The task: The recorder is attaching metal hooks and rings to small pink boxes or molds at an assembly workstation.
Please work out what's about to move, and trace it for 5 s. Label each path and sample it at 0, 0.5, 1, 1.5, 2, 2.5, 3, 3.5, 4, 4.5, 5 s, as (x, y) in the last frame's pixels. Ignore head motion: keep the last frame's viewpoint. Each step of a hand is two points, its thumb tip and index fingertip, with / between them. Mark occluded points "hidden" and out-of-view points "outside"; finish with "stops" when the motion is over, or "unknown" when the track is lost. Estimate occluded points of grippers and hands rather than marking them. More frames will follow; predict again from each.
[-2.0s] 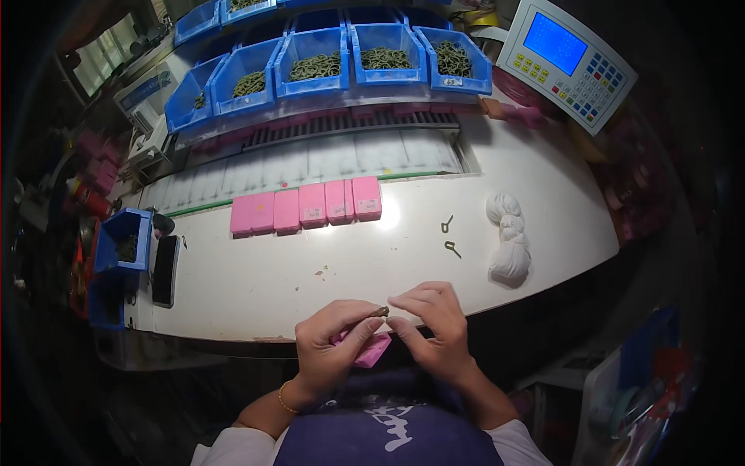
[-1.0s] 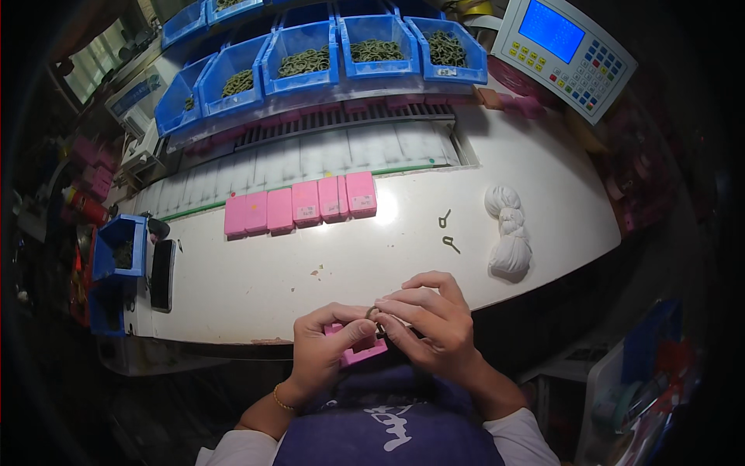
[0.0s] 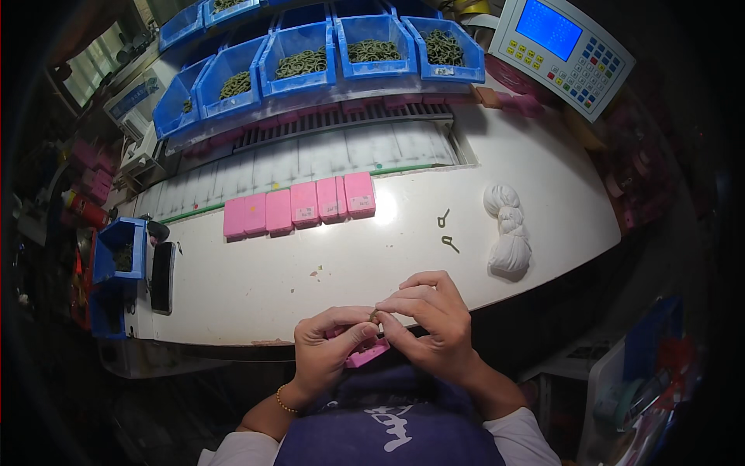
pink rubber mold: (362, 349) (358, 349) (358, 347) (362, 350) (354, 348) (358, 349) (357, 349) (358, 351) (349, 350) (346, 358) (346, 360)
left hand: (370, 328)/(371, 318) (365, 321)/(369, 317) (364, 322)/(369, 315) (369, 327)/(371, 317) (363, 328)/(364, 317) (366, 329)/(364, 318) (367, 328)/(363, 321) (372, 330)/(372, 316) (355, 313)/(364, 310) (354, 326)/(361, 325) (356, 335)/(360, 335)
right hand: (383, 317)/(385, 306) (390, 317)/(385, 302) (394, 319)/(390, 305) (400, 310)/(390, 301) (389, 320)/(383, 304) (385, 319)/(380, 304) (382, 322)/(375, 306) (385, 317)/(378, 316) (379, 332)/(379, 329) (379, 339)/(379, 346) (380, 345)/(381, 350)

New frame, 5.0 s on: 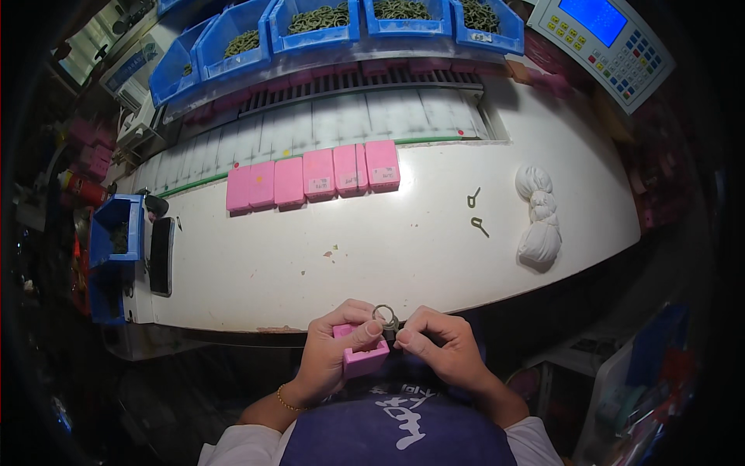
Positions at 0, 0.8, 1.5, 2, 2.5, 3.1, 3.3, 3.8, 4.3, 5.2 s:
pink rubber mold: (362, 353) (364, 354) (366, 353) (370, 353) (375, 347) (378, 352) (381, 357) (380, 350) (376, 357) (343, 277)
olive green ring: (383, 315) (384, 317) (390, 307) (389, 308) (382, 312) (382, 318) (385, 324) (388, 324) (391, 321) (400, 281)
left hand: (374, 326)/(378, 325) (376, 328)/(378, 326) (379, 326)/(386, 323) (383, 326)/(389, 322) (390, 327)/(391, 326) (393, 331)/(392, 329) (392, 334)/(394, 327) (383, 326)/(385, 314) (397, 341)/(397, 330) (366, 272)/(356, 258)
right hand: (400, 338)/(400, 342) (402, 338)/(401, 341) (404, 335)/(413, 334) (402, 337)/(411, 332) (404, 337)/(409, 328) (401, 335)/(407, 333) (405, 330)/(402, 341) (379, 342)/(391, 341) (405, 327)/(396, 317) (411, 282)/(406, 283)

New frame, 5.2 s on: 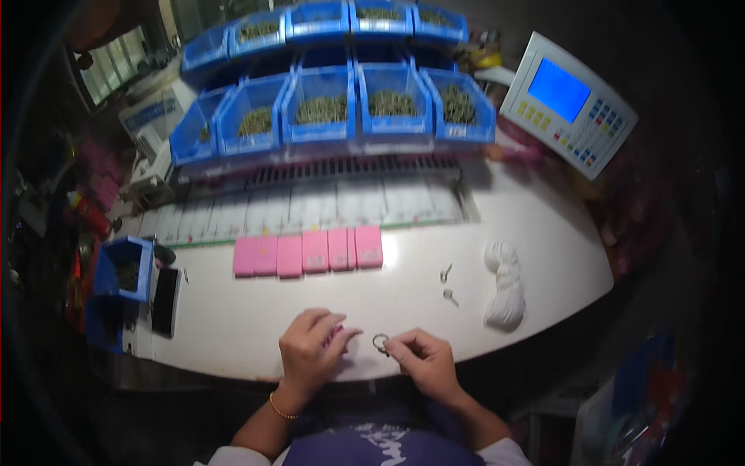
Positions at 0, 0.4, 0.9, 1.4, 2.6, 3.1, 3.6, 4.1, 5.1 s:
pink rubber mold: (334, 338) (325, 343) (310, 327) (295, 321) (334, 343) (343, 354) (313, 336) (320, 336) (368, 367)
olive green ring: (382, 343) (402, 249) (400, 169) hidden hidden hidden hidden hidden hidden
white cloth powder pouch: (504, 285) (504, 285) (504, 285) (504, 285) (433, 296) (376, 335) (372, 354) (521, 296) (518, 287)
left hand: (353, 335)/(345, 323) (341, 357)/(328, 317) (313, 347)/(300, 320) (323, 335)/(301, 311) (315, 305)/(359, 318) (335, 322)/(364, 336) (331, 301)/(362, 311) (316, 311)/(353, 313) (372, 369)/(372, 351)
right hand: (391, 343)/(387, 345) (410, 250)/(407, 257) (405, 171)/(401, 178) (326, 136)/(332, 124) (449, 329)/(439, 300) (399, 363)/(369, 348) (385, 393)/(353, 377) (482, 310)/(482, 283) (386, 367)/(387, 359)

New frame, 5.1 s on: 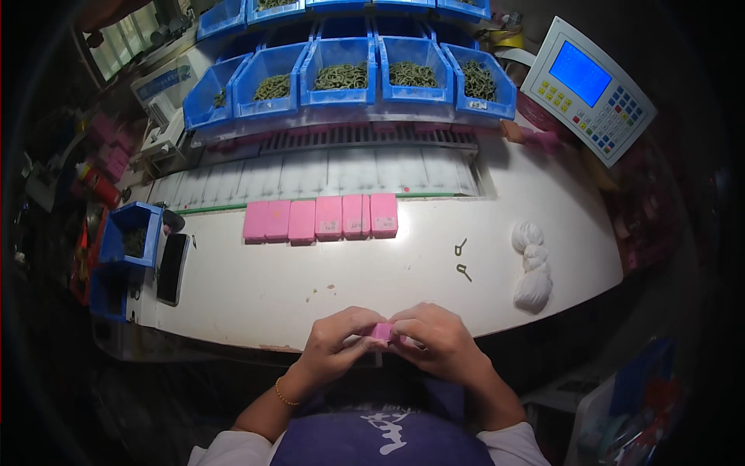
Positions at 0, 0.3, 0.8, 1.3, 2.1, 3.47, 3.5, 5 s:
pink rubber mold: (380, 334) (345, 314) (286, 274) (241, 239) (185, 187) (185, 187) (185, 187) hidden
white cloth powder pouch: (532, 267) (532, 267) (532, 267) (532, 267) (532, 267) (532, 267) (532, 267) (402, 320)
pink rubber mold: (384, 214) (384, 214) (384, 214) (384, 214) (388, 310) (366, 326) (366, 326) (377, 351)
olive green hook with stem: hidden hidden hidden hidden hidden (356, 300) (357, 301) (410, 289)
left hand: (381, 342)/(382, 323) (352, 332)/(350, 312) (300, 279)/(290, 252) (305, 183)/(285, 158) (392, 333)/(381, 285) (336, 272)/(376, 290) (338, 274)/(376, 291) (364, 286)/(389, 288)
right hand: (395, 340)/(397, 331) (393, 343)/(403, 335) (406, 321)/(405, 314) (407, 315)/(406, 307) (385, 324)/(399, 289) (375, 360)/(393, 312) (380, 356)/(394, 314) (423, 347)/(396, 337)

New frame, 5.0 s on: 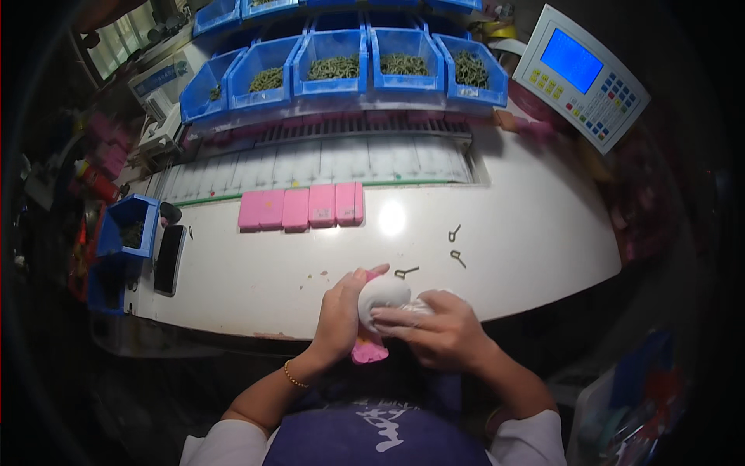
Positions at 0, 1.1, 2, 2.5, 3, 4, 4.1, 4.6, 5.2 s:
white cloth powder pouch: (396, 303) (536, 230) stops
pink rubber mold: (369, 332) (392, 296) (328, 287) (252, 160) (165, 173) stops
olive green hook with stem: (404, 274) (404, 274) (404, 273) (398, 282) (356, 300) (365, 310) (367, 307) (360, 297) (371, 307)
left hand: (357, 268)/(383, 271) (375, 307)/(372, 293) (331, 303)/(321, 270) (259, 166)/(245, 151) (367, 311)/(369, 301) (377, 315)/(378, 316) (380, 315)/(380, 317) (371, 307)/(371, 311) (381, 316)/(382, 314)
right hand: (418, 331)/(390, 320) (387, 313)/(388, 290) (416, 279)/(420, 271) (413, 293)/(413, 285) (380, 312)/(393, 287) (387, 319)/(392, 314) (388, 319)/(393, 315) (360, 358)/(365, 352) (388, 324)/(389, 313)

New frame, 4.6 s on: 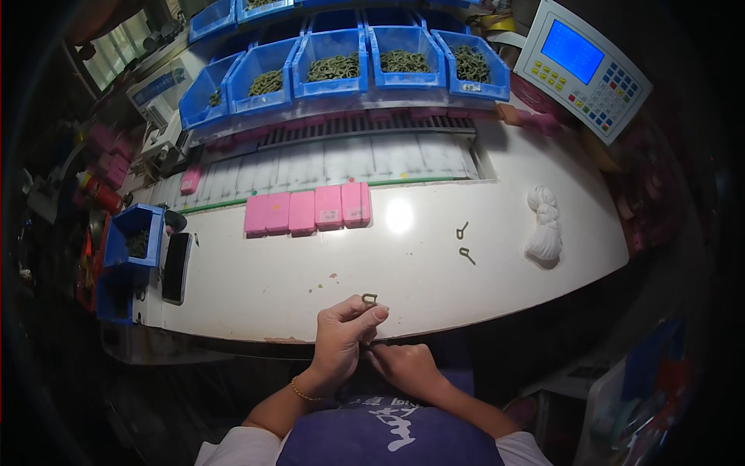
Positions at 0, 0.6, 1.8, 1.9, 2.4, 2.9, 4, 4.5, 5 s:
pink rubber mold: (356, 204) (356, 204) (398, 280) (397, 285) (385, 286) (376, 285) (366, 300) (378, 300) (377, 305)
olive green hook with stem: (369, 301) (381, 310) (477, 252) stops
thin dark rubber band: (361, 203) (361, 203) (404, 277) (402, 281) (391, 281) (433, 293) (419, 255) stops
left hand: (381, 310)/(381, 314) (391, 319)/(392, 317) (401, 288)/(393, 253) (397, 292)/(392, 259) (395, 282)/(388, 272) (382, 296)/(377, 280) (377, 317)/(364, 280) (381, 323)/(377, 289) (381, 322)/(375, 287)
right hand: (371, 361)/(376, 354) (399, 327)/(399, 316) (415, 293)/(412, 265) (419, 293)/(410, 268) (401, 309)/(408, 283) (431, 288)/(423, 295) (359, 317)/(366, 286) (374, 287)/(369, 266) (388, 302)/(382, 276)

